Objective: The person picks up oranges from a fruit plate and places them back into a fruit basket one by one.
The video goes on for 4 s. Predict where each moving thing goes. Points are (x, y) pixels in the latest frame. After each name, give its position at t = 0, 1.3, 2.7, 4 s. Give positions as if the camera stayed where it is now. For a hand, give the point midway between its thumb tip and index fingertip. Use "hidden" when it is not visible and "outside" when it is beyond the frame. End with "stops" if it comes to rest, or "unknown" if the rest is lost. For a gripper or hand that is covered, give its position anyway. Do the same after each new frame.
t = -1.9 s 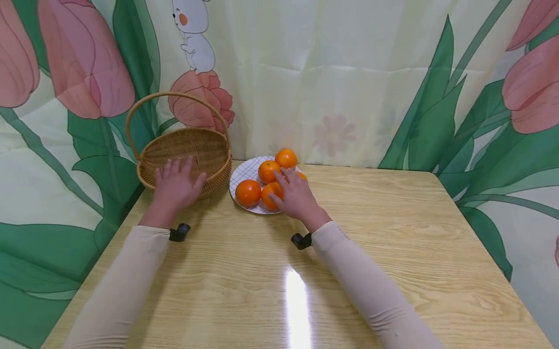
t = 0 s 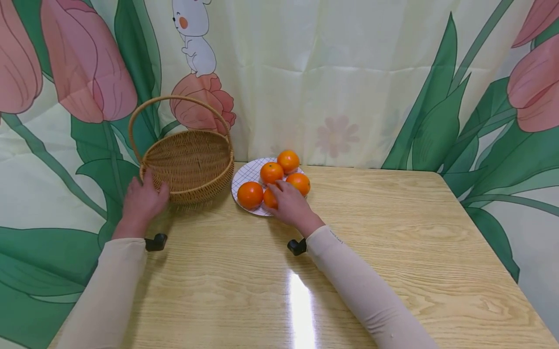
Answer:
orange: (274, 198) (262, 176) (238, 162) (223, 167)
left hand: (156, 174) (151, 178) (154, 183) (156, 186)
right hand: (268, 195) (261, 175) (235, 163) (219, 167)

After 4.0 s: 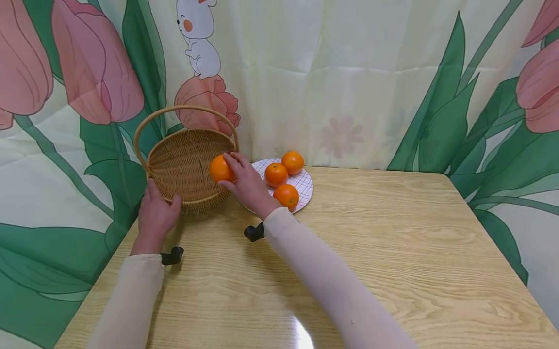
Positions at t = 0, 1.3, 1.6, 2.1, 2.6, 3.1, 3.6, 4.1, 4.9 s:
orange: (223, 169) (212, 181) stops
orange: (253, 197) (253, 197) (253, 197) (253, 197) (253, 195) (254, 192) (259, 179) (255, 165) (238, 162)
left hand: (161, 187) (162, 186) (165, 186) (171, 184) stops
right hand: (222, 168) (239, 176) (246, 180) (250, 187) (248, 193) (251, 191) (256, 177) (253, 162) (235, 160)

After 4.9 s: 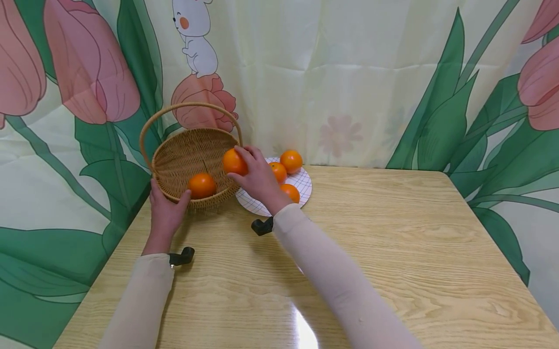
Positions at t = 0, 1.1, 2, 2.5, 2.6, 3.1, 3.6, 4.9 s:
orange: (235, 162) (217, 174) (202, 189) stops
right hand: (233, 160) (214, 173) (221, 176) (238, 177) (242, 177) (257, 181) (267, 184) (279, 198)

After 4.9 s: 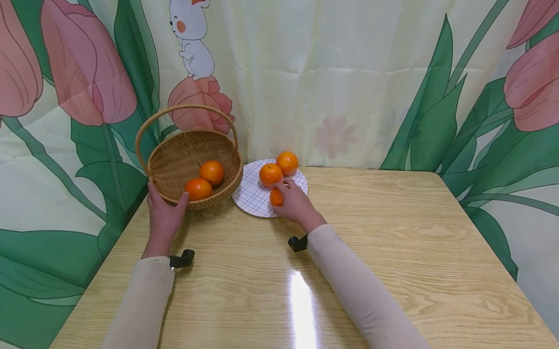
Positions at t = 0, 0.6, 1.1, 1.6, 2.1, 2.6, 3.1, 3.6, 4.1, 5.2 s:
orange: (280, 197) (277, 194) (270, 189) (260, 182) (250, 176) (239, 171) (232, 169) (224, 168) (218, 173) (218, 183)
right hand: (276, 198) (271, 194) (265, 189) (255, 181) (246, 175) (234, 171) (226, 169) (219, 169) (214, 171) (215, 174)

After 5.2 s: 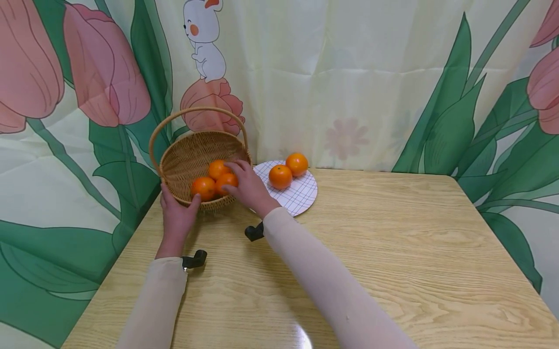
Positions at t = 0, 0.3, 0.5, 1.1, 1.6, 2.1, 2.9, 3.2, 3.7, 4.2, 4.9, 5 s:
orange: (280, 176) (280, 176) (280, 176) (280, 176) (280, 176) (280, 176) (280, 176) (280, 178) (278, 181) (275, 185) (267, 179) (266, 178)
right hand: (225, 175) (229, 175) (233, 175) (251, 169) (261, 170) (268, 173) (274, 177) (275, 180) (274, 184) (270, 185) (263, 179) (262, 178)

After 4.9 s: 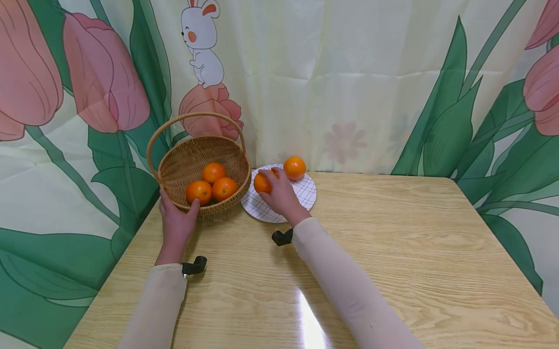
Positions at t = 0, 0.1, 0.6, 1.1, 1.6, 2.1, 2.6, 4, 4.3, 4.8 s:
orange: (265, 182) (264, 181) (258, 175) (248, 171) (239, 172) (232, 175) (227, 180) (212, 195) stops
right hand: (261, 182) (261, 182) (255, 175) (246, 171) (235, 173) (229, 176) (224, 178) (238, 181) (246, 179) (260, 172)

